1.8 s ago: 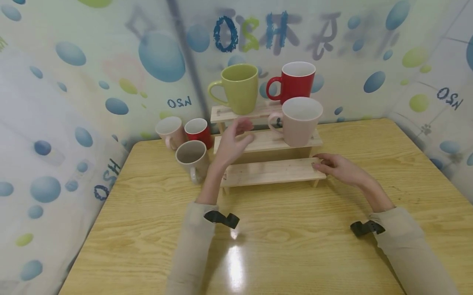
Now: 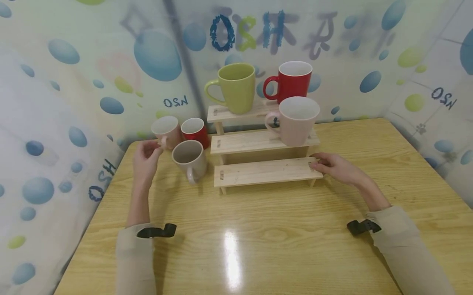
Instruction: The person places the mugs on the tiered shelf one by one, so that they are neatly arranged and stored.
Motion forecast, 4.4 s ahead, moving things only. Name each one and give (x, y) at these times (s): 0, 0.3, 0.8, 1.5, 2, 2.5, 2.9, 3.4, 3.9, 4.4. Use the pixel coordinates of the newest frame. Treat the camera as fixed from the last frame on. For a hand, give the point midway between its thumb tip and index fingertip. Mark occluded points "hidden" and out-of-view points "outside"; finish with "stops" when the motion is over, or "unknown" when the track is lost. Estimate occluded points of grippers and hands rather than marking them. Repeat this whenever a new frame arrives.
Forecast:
pale pink mug: (168, 131) (168, 131) (167, 131) (168, 134) (167, 139) (164, 144) (154, 135) (151, 126) (171, 122) (202, 127)
left hand: (154, 145) (155, 146) (162, 143) (163, 148) (157, 153) (147, 155) (135, 150) (131, 141) (146, 136) (176, 138)

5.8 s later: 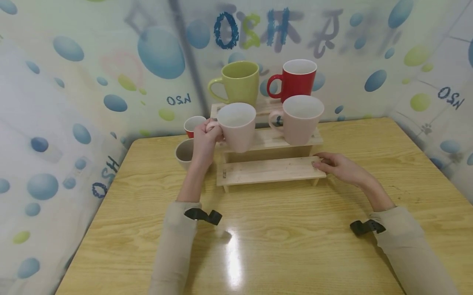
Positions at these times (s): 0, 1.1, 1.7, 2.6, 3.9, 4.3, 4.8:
left hand: (212, 131) (218, 126) (220, 124) (190, 141) (189, 178) (196, 180) (189, 177)

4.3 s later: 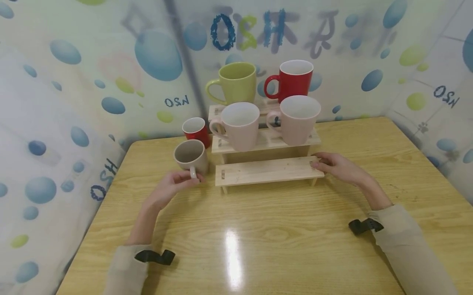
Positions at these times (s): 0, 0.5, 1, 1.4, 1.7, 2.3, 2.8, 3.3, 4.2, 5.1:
gray-beige mug: (191, 158) (192, 158) (193, 161) (192, 164) (190, 161) (197, 161) (221, 168) (243, 168) (279, 164) (298, 160)
left hand: (195, 181) (188, 178) (173, 173) (168, 173) (165, 173) (169, 175) (190, 179) (212, 178) (247, 172) (268, 169)

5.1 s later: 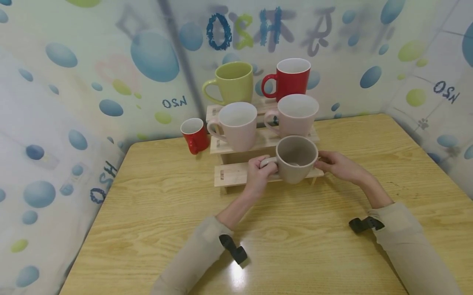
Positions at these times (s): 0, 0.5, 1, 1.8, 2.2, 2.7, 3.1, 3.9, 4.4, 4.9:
left hand: (266, 169) (270, 167) (272, 166) (272, 161) (259, 163) (239, 165) (220, 165) (182, 155) (185, 148) (193, 143)

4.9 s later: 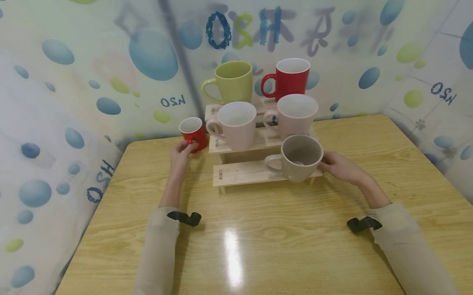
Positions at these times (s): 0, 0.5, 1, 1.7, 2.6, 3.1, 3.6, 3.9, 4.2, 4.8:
red mug with white interior: (194, 134) (194, 138) (193, 148) (185, 152) (209, 165) (228, 168) (238, 168) (240, 168) stops
left hand: (191, 143) (187, 148) (178, 157) (166, 164) (186, 174) (204, 174) (213, 175) (216, 175) (217, 173) (217, 171)

